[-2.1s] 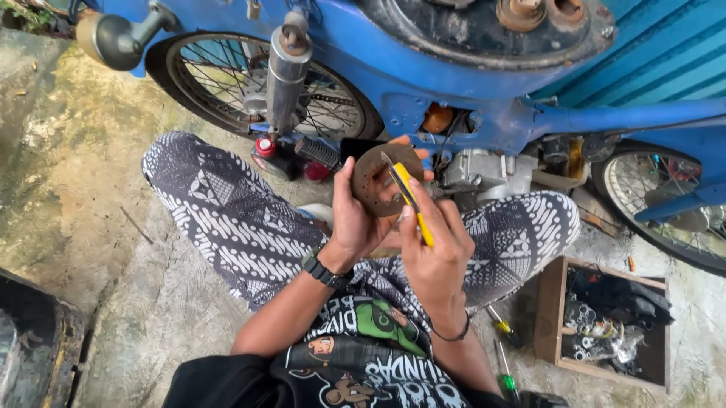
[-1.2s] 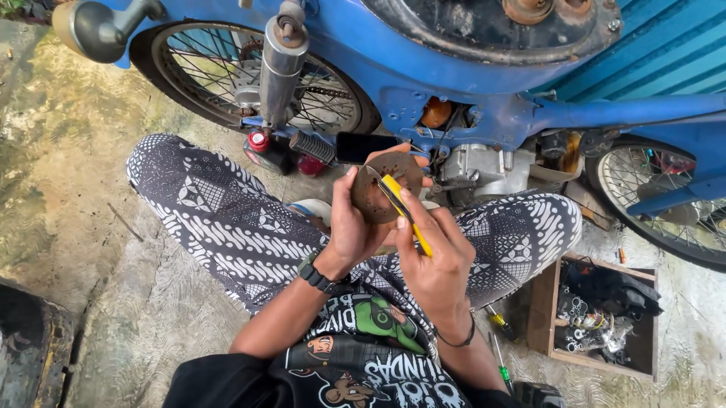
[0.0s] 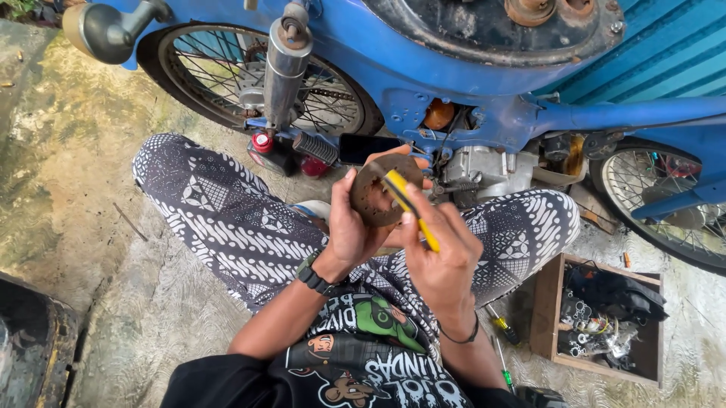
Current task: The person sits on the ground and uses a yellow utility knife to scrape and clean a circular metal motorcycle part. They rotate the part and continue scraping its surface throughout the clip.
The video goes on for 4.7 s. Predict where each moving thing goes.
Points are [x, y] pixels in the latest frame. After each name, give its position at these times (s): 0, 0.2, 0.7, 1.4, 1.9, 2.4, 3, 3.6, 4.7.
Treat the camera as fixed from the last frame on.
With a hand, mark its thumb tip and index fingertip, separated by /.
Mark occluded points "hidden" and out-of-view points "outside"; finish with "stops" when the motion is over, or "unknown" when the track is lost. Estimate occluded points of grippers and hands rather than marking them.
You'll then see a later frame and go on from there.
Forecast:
yellow utility knife: [411, 207] [394, 217] [403, 210] [411, 204] [411, 207] [411, 206] [400, 207] [406, 204] [412, 206]
left hand: [354, 169]/[405, 144] [351, 168]/[403, 144] [349, 169]/[399, 145] [349, 170]/[400, 145] [349, 168]/[402, 147] [351, 165]/[403, 156] [352, 162]/[410, 164] [353, 166]/[403, 164] [345, 164]/[391, 162]
right hand: [411, 217]/[409, 189] [394, 222]/[393, 196] [403, 220]/[401, 191] [412, 213]/[411, 187] [413, 218]/[409, 189] [412, 213]/[407, 187] [405, 222]/[397, 196] [413, 216]/[403, 191] [413, 215]/[407, 191]

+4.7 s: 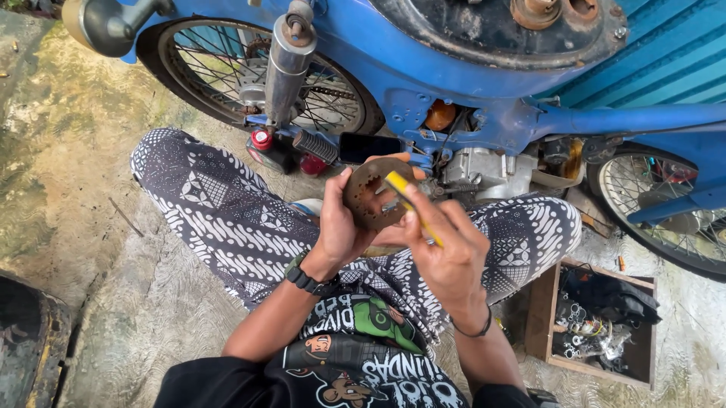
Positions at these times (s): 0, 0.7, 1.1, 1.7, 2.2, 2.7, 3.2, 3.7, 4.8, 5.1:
yellow utility knife: [413, 206] [399, 213] [410, 205] [402, 211] [406, 208] [403, 206] [402, 208] [392, 212] [420, 205] [443, 182]
left hand: [347, 163]/[393, 162] [335, 162]/[396, 158] [339, 170]/[392, 147] [337, 169]/[392, 145] [338, 168]/[393, 147] [338, 167]/[395, 149] [338, 167]/[399, 150] [341, 171]/[394, 147] [328, 177]/[386, 145] [358, 172]/[377, 144]
right hand: [414, 215]/[409, 192] [401, 222]/[396, 198] [414, 217]/[410, 190] [404, 220]/[399, 195] [408, 216]/[402, 192] [407, 218]/[402, 194] [404, 221]/[402, 196] [395, 222]/[390, 197] [405, 214]/[423, 203] [428, 191]/[449, 181]

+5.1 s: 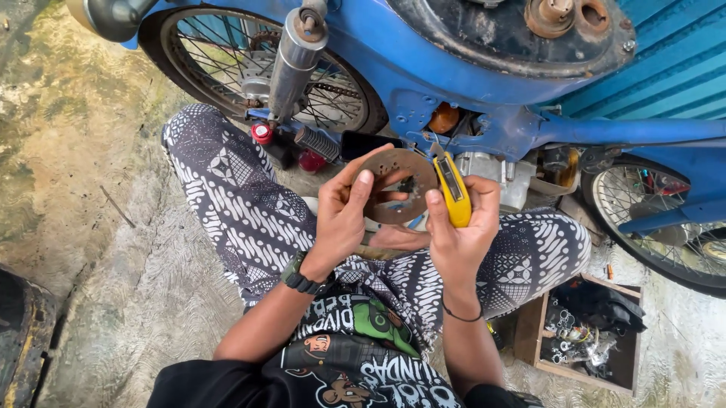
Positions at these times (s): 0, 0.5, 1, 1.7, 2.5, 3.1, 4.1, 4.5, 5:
yellow utility knife: [450, 185] [461, 179] [464, 176] [444, 202] [391, 226] [388, 234] [383, 229] [386, 225] [380, 229]
left hand: [368, 172]/[387, 144] [393, 176]/[404, 166] [372, 154]/[399, 180] [355, 158]/[420, 150] [367, 165]/[417, 152] [359, 171]/[416, 144] [351, 170]/[406, 146] stops
right hand: [436, 194]/[457, 185] [443, 187]/[464, 172] [446, 185]/[461, 170] [450, 211]/[453, 186] [402, 244]/[390, 213] [384, 242]/[384, 223] [377, 236]/[378, 225] [379, 228]/[381, 222] [373, 233]/[375, 230]

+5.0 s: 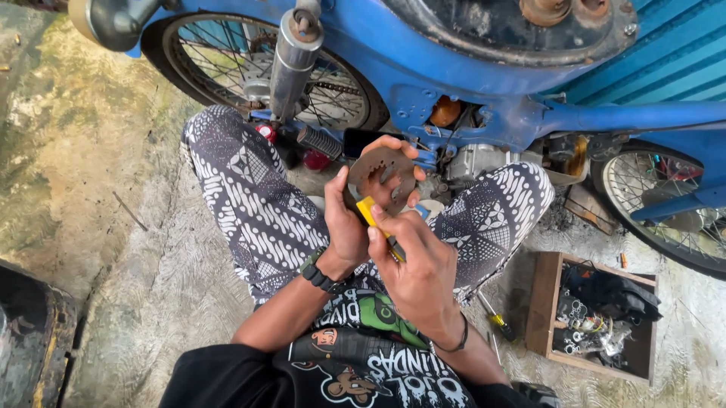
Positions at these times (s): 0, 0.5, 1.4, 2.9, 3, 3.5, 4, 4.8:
rusty circular metal clutch plate: [381, 182] [381, 182] [377, 186] [382, 177] [380, 175] [392, 161] [412, 165] [403, 165]
yellow utility knife: [378, 224] [381, 215] [388, 209] [428, 171] [425, 163] [438, 146] [456, 152] [443, 148]
left hand: [345, 167]/[398, 143] [345, 167]/[397, 144] [342, 172]/[393, 149] [344, 158]/[400, 132] [343, 156]/[398, 129] [352, 143]/[397, 115] [381, 152]/[423, 121] [370, 145]/[418, 119]
right hand: [370, 228]/[373, 225] [375, 217]/[377, 215] [382, 211]/[384, 209] [416, 164]/[417, 150] [407, 158]/[414, 150] [420, 132]/[422, 126] [436, 138]/[443, 138] [421, 138]/[432, 139]

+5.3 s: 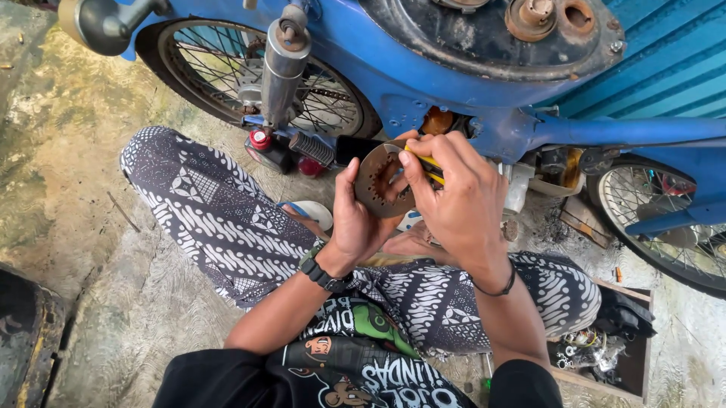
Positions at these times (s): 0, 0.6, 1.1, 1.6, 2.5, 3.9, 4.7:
rusty circular metal clutch plate: [386, 179] [388, 181] [377, 181] [376, 181] [375, 181] [367, 182] [363, 184]
yellow utility knife: [425, 165] [426, 170] [413, 172] [411, 170] [405, 180] [391, 186] [390, 190]
left hand: [350, 159]/[396, 147] [354, 161]/[396, 154] [350, 160]/[396, 138] [347, 156]/[391, 145] [351, 156]/[395, 141] [341, 157]/[391, 144] [336, 145]/[381, 149]
right hand: [403, 153]/[411, 151] [403, 157]/[413, 158] [388, 155]/[400, 158] [388, 154]/[400, 156] [376, 162]/[390, 162] [361, 169]/[374, 167] [363, 175]/[375, 175]

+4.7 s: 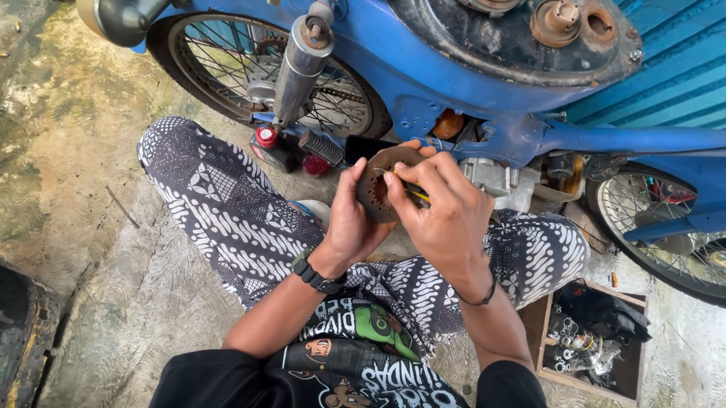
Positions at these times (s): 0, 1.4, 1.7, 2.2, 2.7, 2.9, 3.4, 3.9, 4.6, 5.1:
yellow utility knife: [414, 190] [415, 194] [415, 194] [430, 183] [415, 193] [429, 184] [422, 186] [418, 195] [430, 185] [417, 195]
left hand: [363, 144]/[409, 150] [367, 145]/[406, 160] [366, 146]/[405, 162] [368, 158]/[407, 161] [366, 142]/[405, 167] [370, 157]/[408, 171] [373, 143]/[408, 163] [371, 153]/[411, 153] stops
right hand: [388, 175]/[399, 175] [391, 178]/[400, 178] [393, 178]/[402, 181] [405, 164]/[415, 165] [391, 175]/[401, 176] [404, 162]/[414, 163] [398, 168]/[410, 170] [391, 174]/[402, 175] [407, 162]/[416, 164] [392, 174]/[402, 175]

